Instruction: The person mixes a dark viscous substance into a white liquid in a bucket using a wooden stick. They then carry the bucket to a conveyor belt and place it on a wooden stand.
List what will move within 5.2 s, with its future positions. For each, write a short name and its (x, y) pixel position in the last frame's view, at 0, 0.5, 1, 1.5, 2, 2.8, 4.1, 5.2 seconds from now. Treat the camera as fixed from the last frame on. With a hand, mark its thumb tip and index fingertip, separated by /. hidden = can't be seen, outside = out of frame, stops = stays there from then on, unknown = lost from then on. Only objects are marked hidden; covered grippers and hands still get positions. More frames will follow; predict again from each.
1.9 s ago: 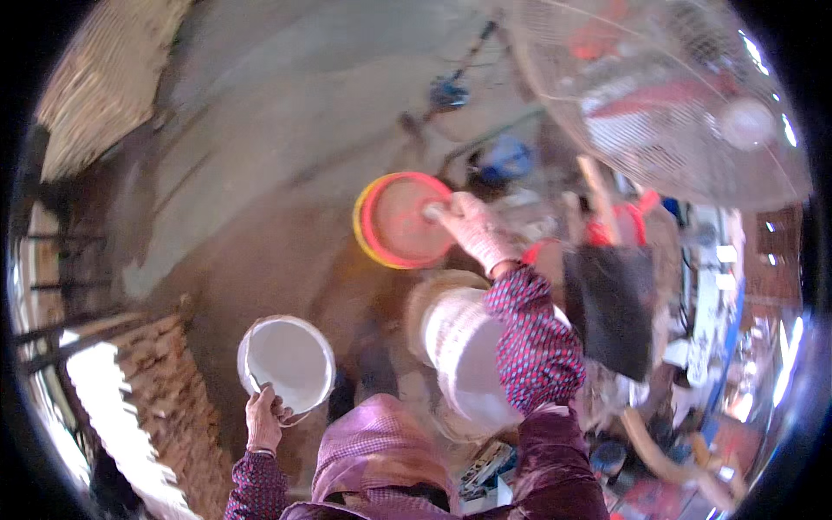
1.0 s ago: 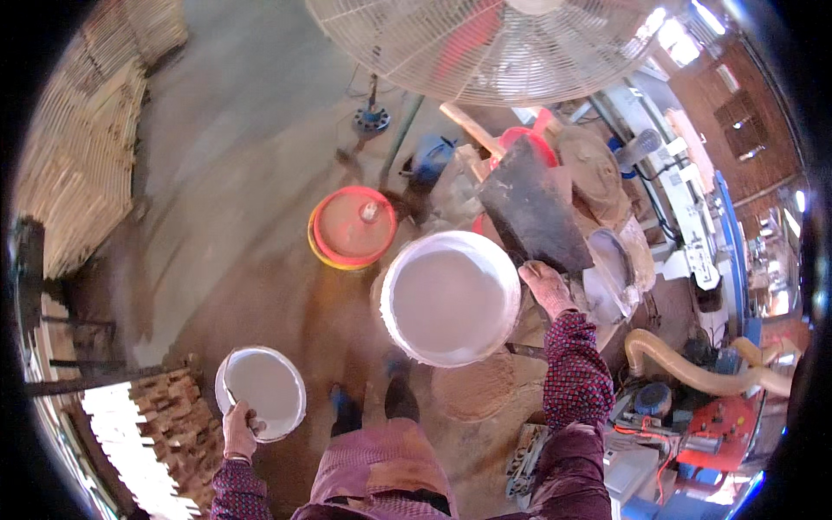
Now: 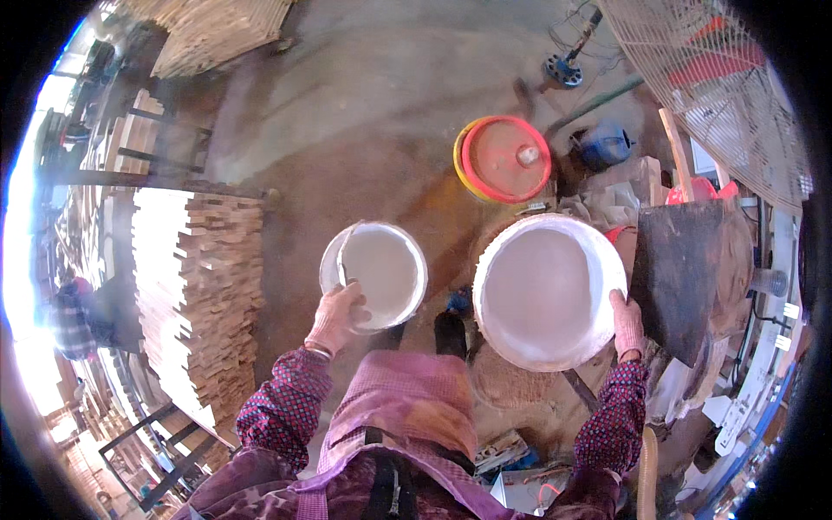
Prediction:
small white pail with handle: (373, 276) (376, 267) (392, 258) (407, 257) (402, 248) (391, 256) stops
large white bucket: (550, 292) (523, 286) (561, 318) (539, 265) (449, 254) (375, 255) (346, 252) (343, 247)
left hand: (357, 286)/(360, 288) (372, 278)/(375, 279) (399, 278)/(396, 280) (415, 269)/(415, 271) (420, 257)/(425, 264) (400, 274)/(395, 272) (350, 282)/(348, 282) (332, 295)/(329, 293)
right hand: (613, 292)/(617, 301) (595, 299)/(608, 292) (601, 361)/(607, 353) (617, 269)/(618, 277) (557, 235)/(587, 230) (487, 255)/(512, 247) (436, 258)/(466, 242) (411, 250)/(437, 248)

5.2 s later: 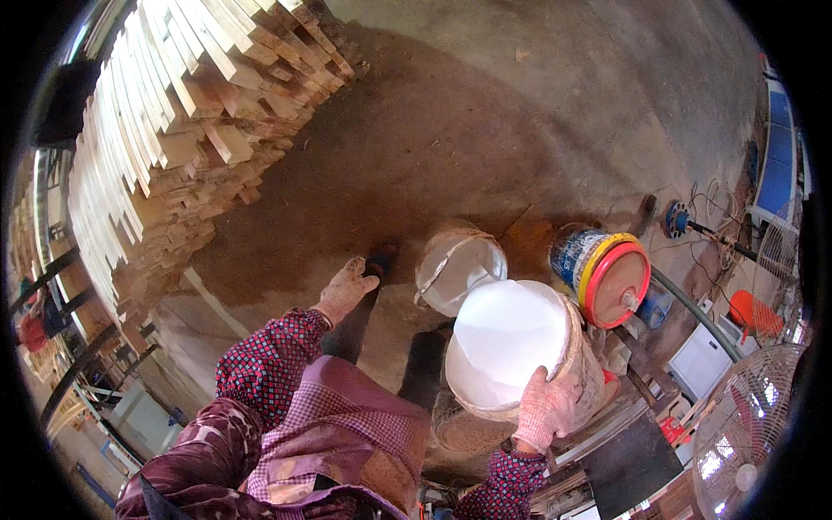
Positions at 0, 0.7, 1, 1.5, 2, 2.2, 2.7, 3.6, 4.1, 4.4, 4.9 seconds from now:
small white pail with handle: (462, 268) (462, 268) (462, 268) (462, 268) (459, 270) (472, 276) (462, 272) (475, 274) (472, 272) (482, 287) (482, 287)
large white bucket: (520, 351) (519, 352) (520, 354) (523, 364) (519, 363) (527, 370) (524, 367) (528, 374) (535, 388) (546, 400) (549, 403)
left hand: (374, 281)/(361, 260) (362, 282)/(352, 261) (376, 275)/(368, 253) (429, 289)/(426, 268) (429, 281)/(431, 270) (448, 281)/(450, 277) (449, 283)/(446, 286) (452, 300)/(454, 294) (432, 279)/(431, 276) (380, 301)/(379, 296) (355, 330)/(356, 327)
right hand: (548, 370)/(568, 386) (542, 368)/(564, 382) (541, 370)/(563, 382) (555, 391)/(577, 401) (556, 393)/(579, 398) (561, 402)/(582, 411) (556, 401)/(582, 405) (559, 417)/(588, 413) (575, 434)/(596, 424) (580, 439)/(601, 431) (587, 439)/(604, 433)

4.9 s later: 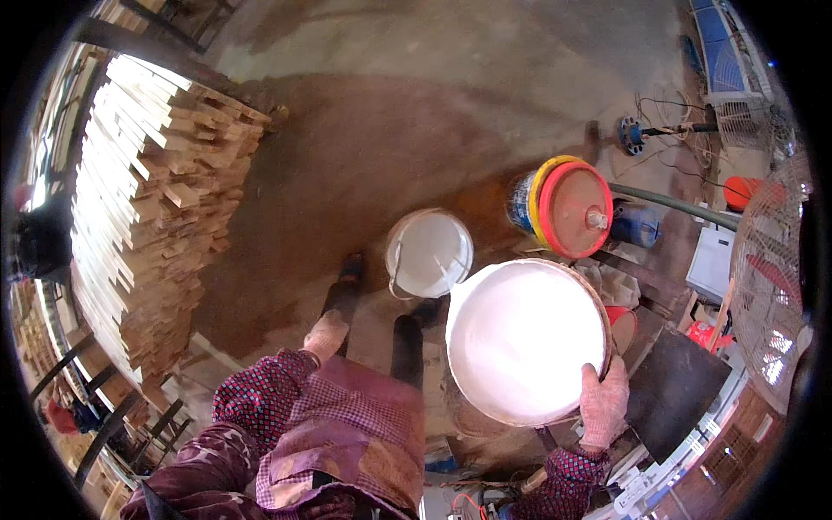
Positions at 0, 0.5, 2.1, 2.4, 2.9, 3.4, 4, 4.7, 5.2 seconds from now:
large white bucket: (529, 342) (555, 357) (573, 363) (588, 373) (542, 337) (528, 330) (528, 341) (529, 339) (528, 333)
white-bristled brush: hidden hidden (602, 471) (607, 479) (641, 404) (663, 345) (666, 377) (667, 375) (658, 321)
left hand: (334, 332)/(335, 330) (406, 316)/(420, 289) (602, 314)/(595, 301) (602, 334)/(608, 319) (608, 383)/(620, 366) (627, 393)/(627, 367) (619, 391)/(630, 377) (610, 388)/(613, 378) (621, 368)/(634, 360)
right hand: (588, 368)/(609, 357) (584, 354)/(601, 349) (603, 478)/(612, 472) (595, 492)/(598, 492) (583, 445)/(594, 429) (622, 399)/(636, 384) (563, 430)/(586, 425) (564, 435)/(587, 432) (576, 411)/(597, 406)

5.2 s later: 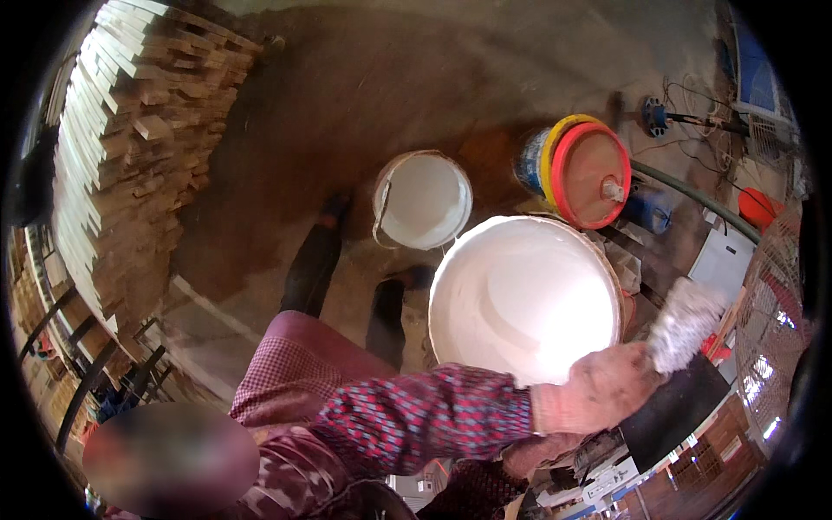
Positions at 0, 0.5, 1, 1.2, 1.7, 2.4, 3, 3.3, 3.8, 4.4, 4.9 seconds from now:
large white bucket: (526, 308) (537, 322) (535, 326) (539, 327) (554, 326) (569, 314) (581, 354) (590, 358) (584, 353) (588, 359) (588, 359)
white-bristled brush: (682, 328) (403, 300) (441, 264) (474, 239) (495, 232) (424, 281) (475, 278) (500, 290) (499, 303) (540, 284) (486, 186)
left hand: (632, 375)/(647, 368) (399, 340)/(398, 341) (419, 322)/(420, 310) (437, 284)/(436, 276) (440, 237)/(453, 217) (388, 332)/(393, 312) (439, 331)/(441, 321) (466, 346)/(466, 337) (461, 354)/(465, 339) (507, 329)/(506, 320) (465, 242)/(469, 234)
right hand: (567, 408)/(589, 406) (588, 398)/(615, 395) (580, 403)/(609, 396) (585, 404)/(612, 397) (614, 391)/(631, 384) (631, 381)/(629, 381) (571, 414)/(570, 400) (559, 407)/(553, 380) (528, 365)/(527, 346) (461, 417)/(452, 409) (537, 236)/(522, 237)

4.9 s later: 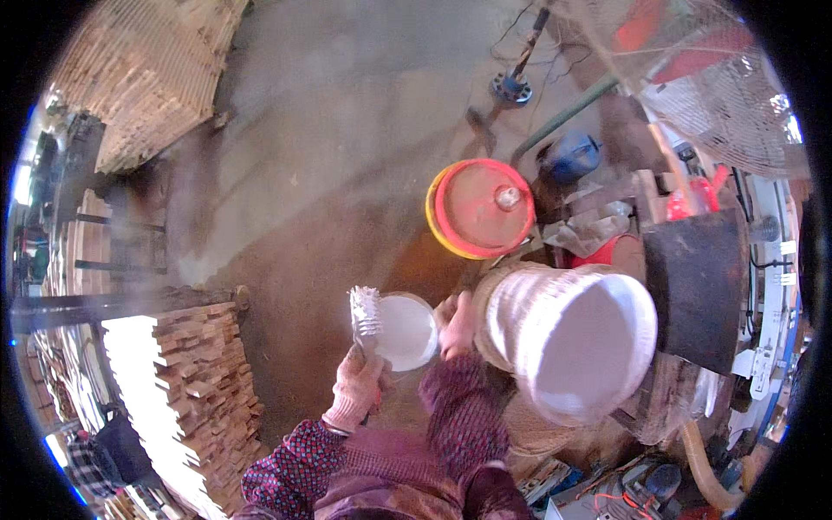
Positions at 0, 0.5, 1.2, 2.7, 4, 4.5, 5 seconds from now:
red lid with spout: (485, 208) (498, 207) (463, 179) (599, 384) stops
white-bristled brush: (365, 317) (312, 304) (304, 292) (389, 344) (485, 415) (502, 425) (497, 453)
dusty brown round lid: (536, 426) (536, 426) (536, 426) (536, 426) (538, 410) (548, 426) (551, 441)
left hand: (379, 359)/(382, 351) (320, 337)/(322, 332) (312, 332)/(313, 326) (410, 370)/(402, 360) (500, 432)/(495, 427) (519, 439)/(509, 434) (518, 466)/(507, 461)
right hand: (467, 294)/(457, 306) (511, 246)/(510, 253) (501, 304)/(497, 302) (449, 514)/(450, 510) (524, 444)/(533, 436) (535, 448)/(543, 440) (555, 440)/(552, 439)

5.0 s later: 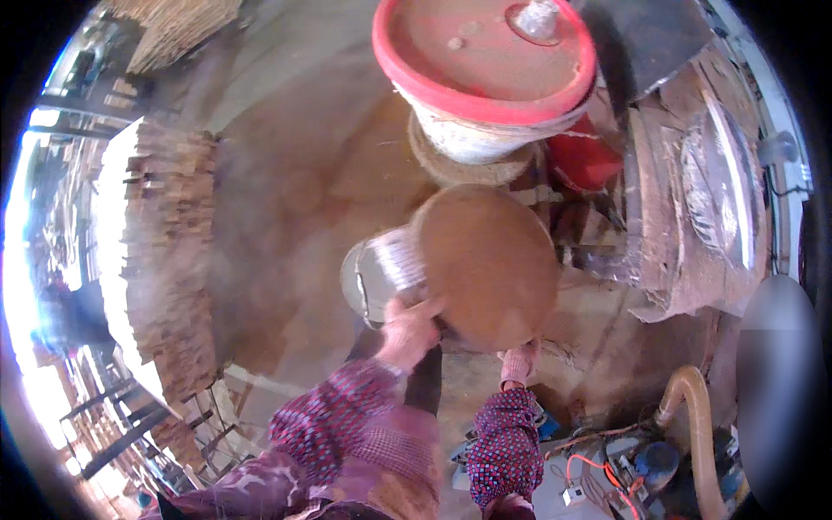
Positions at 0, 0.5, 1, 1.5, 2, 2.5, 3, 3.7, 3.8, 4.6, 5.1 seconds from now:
white-bristled brush: (400, 263) (237, 310) (200, 346) (216, 351) (227, 348) (226, 347) (228, 345) (244, 331) (245, 328) (244, 323) (244, 320)
dusty brown round lid: (485, 266) (301, 291) (263, 310) (289, 296) (302, 290) (306, 286) (304, 292) (276, 317) (271, 316) (257, 319) (264, 313)
ladle with wooden handle: hidden (496, 292) (488, 278) (508, 257) (511, 258) (493, 264) (482, 279) (469, 284) (454, 288) (382, 291) (411, 298)
left hand: (431, 297)/(419, 290) (270, 329)/(262, 321) (232, 361)/(224, 352) (251, 369)/(244, 363) (266, 363)/(257, 355) (264, 361)/(255, 356) (268, 363)/(260, 355) (275, 351)/(269, 342) (274, 350)/(269, 340) stops
right hand: (515, 329)/(512, 328) (513, 314)/(507, 321) (485, 281)/(489, 287) (507, 272)/(507, 276) (511, 267)/(519, 276) (490, 270)/(486, 275) (500, 283)/(496, 285) (514, 308)/(510, 313) (498, 315)/(494, 320) (405, 323)/(399, 329) (453, 343)/(444, 348)

